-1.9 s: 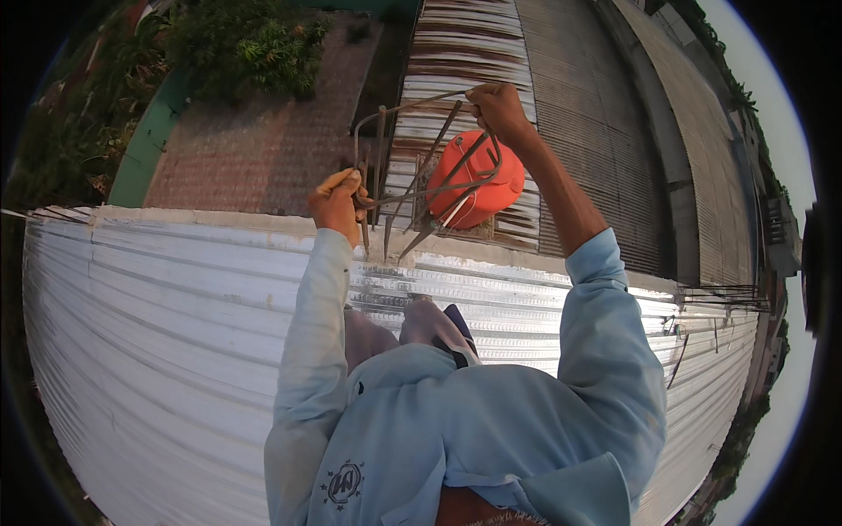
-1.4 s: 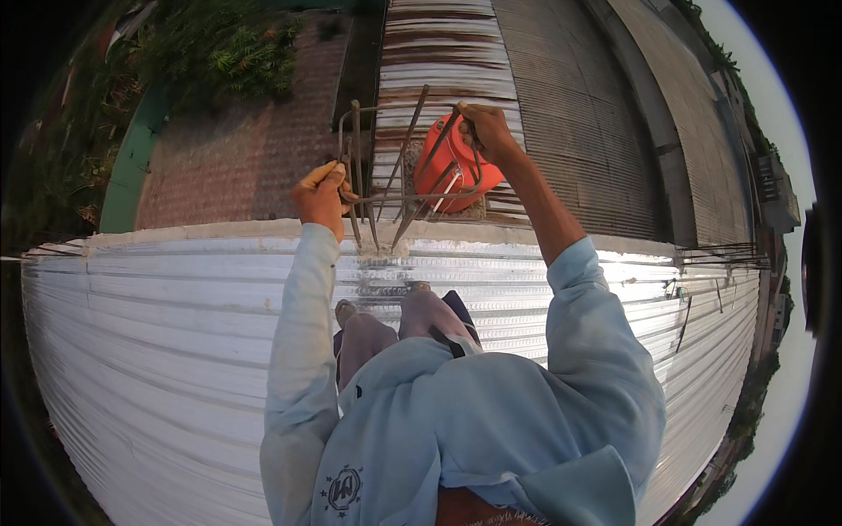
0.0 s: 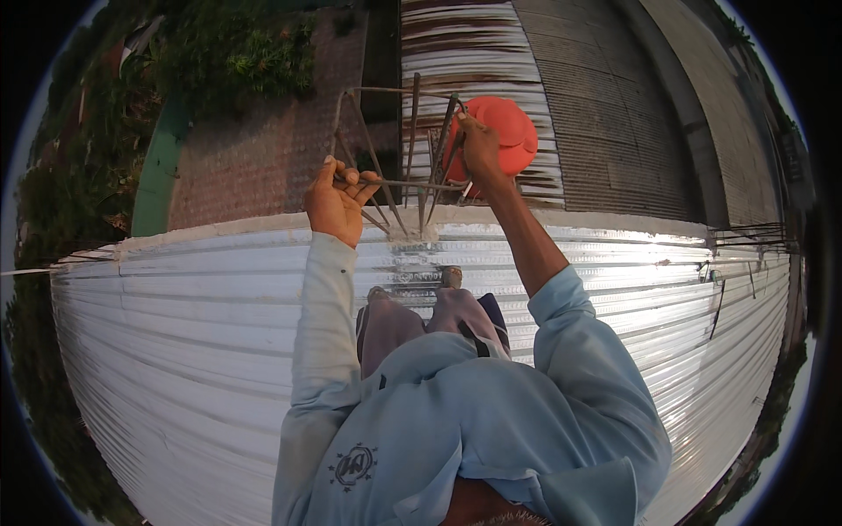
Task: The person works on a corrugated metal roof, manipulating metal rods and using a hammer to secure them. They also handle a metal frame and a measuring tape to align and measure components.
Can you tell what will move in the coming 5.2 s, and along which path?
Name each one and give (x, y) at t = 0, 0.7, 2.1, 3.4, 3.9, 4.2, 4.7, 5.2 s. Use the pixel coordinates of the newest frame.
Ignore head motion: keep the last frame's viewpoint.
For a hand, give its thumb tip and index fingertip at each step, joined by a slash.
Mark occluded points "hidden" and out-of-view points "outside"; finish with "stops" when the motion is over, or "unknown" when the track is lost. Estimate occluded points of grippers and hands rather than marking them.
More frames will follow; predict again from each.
square rebar frame: (399, 138) (399, 137) (387, 141) (383, 150) (386, 142) (394, 138) (395, 149) (394, 151)
left hand: (327, 158)/(339, 166) (337, 157)/(342, 159) (326, 170)/(330, 171) (333, 184)/(314, 154) (329, 184)/(326, 165) (319, 117)/(327, 108) (340, 111)/(352, 107) (349, 111)/(351, 112)
right hand: (462, 116)/(456, 131) (411, 200)/(474, 169) (433, 185)/(460, 166) (458, 153)/(453, 177) (452, 154)/(446, 147) (473, 140)/(474, 131) (456, 133)/(447, 144) (455, 140)/(445, 155)

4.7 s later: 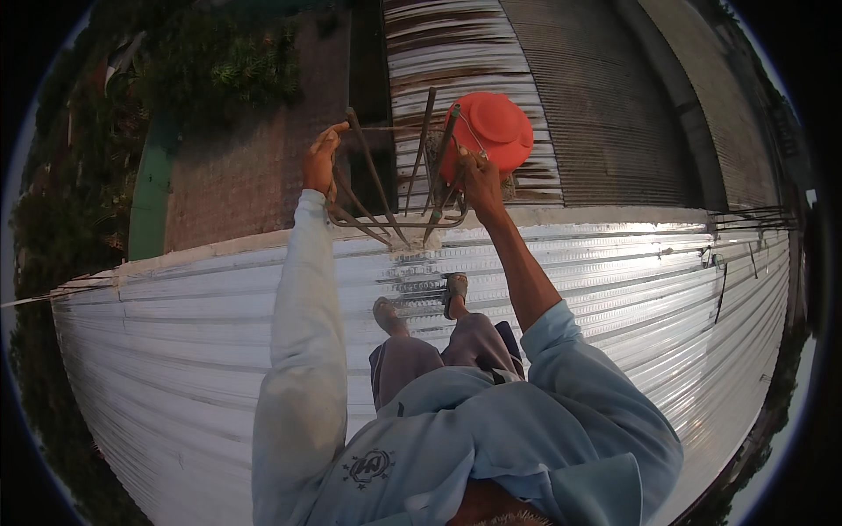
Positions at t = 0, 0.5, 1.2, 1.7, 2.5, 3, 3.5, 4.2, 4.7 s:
square rebar frame: (399, 176) (398, 177) (406, 179) (404, 180) (390, 191) (405, 193) (405, 193) (405, 193) hidden
left hand: (331, 131)/(344, 125) (342, 131)/(344, 130) (339, 154)/(333, 141) (311, 178)/(320, 172) (319, 194)/(329, 194) (359, 356)/(357, 350) (350, 241)/(350, 238) (507, 237)/(502, 235) (573, 257)/(567, 255)
right hand: (461, 148)/(452, 161) (460, 156)/(449, 171) (452, 210)/(453, 223) (456, 202)/(451, 219) (471, 203)/(463, 219) (510, 396)/(509, 403) (516, 357)/(513, 357) (567, 395)/(561, 393) (610, 386)/(606, 386)

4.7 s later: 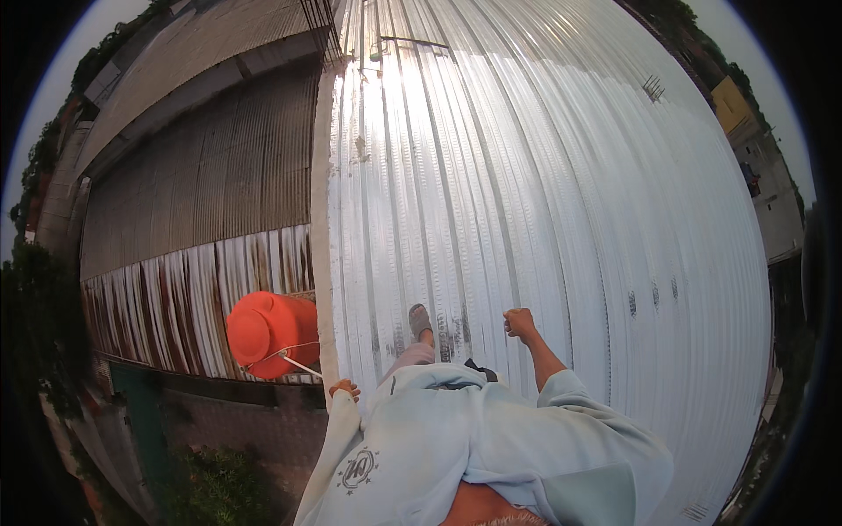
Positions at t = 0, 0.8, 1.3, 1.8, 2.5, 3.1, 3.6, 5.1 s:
green tape measure with yellow blade: (375, 55) (375, 55) (375, 55) (375, 55) (375, 55) (385, 54) (396, 59) (374, 54)
left hand: (349, 376)/(349, 376) (396, 186)/(396, 189) (396, 140)/(394, 143) (352, 45)/(352, 49) (415, 30)/(412, 32) (403, 23)/(403, 24) (409, 26)/(406, 30) (407, 88)/(410, 96)
right hand: (503, 310)/(503, 314) (537, 195)/(539, 197) (480, 63)/(480, 67) (441, 52)/(444, 57) (389, 49)/(386, 45) (388, 57)/(385, 52) (394, 61)/(395, 62) (332, 4)/(326, 4)

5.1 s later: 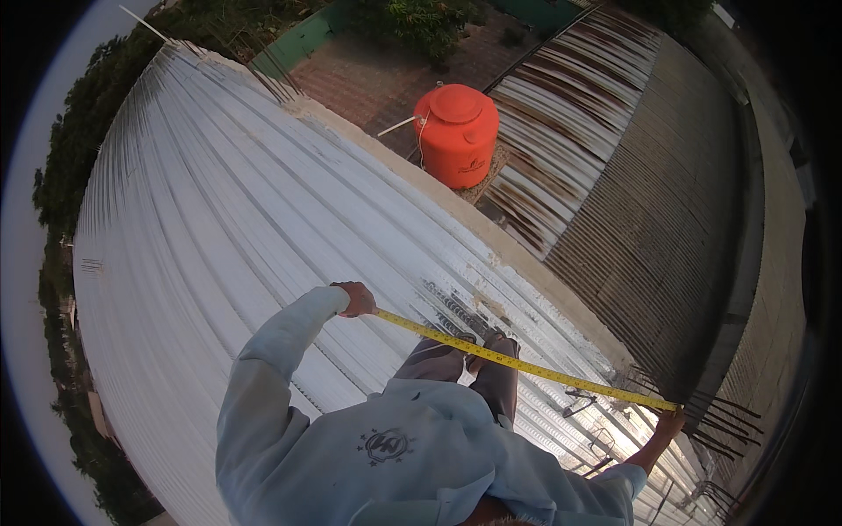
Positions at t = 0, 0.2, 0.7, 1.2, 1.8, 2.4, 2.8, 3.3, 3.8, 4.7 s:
green tape measure with yellow blade: (507, 362) (495, 343) (440, 229) (378, 228) (447, 252) (485, 256) (510, 280) (512, 287) (511, 275) (354, 148)
left hand: (371, 313)/(369, 312) (363, 307)/(359, 306) (342, 210)/(342, 209) (242, 167)/(242, 172) (319, 166)/(320, 168) (329, 142)/(328, 143) (387, 174)/(385, 175) (410, 191)/(408, 192) (402, 180)/(400, 180) (286, 108)/(287, 109)
right hand: (672, 408)/(681, 402) (640, 374)/(646, 374) (492, 242)/(488, 244) (537, 301)/(537, 301) (438, 241)/(435, 239) (522, 281)/(518, 286) (547, 322)/(546, 319) (544, 324)/(543, 323) (534, 300)/(532, 302) (446, 210)/(444, 204)

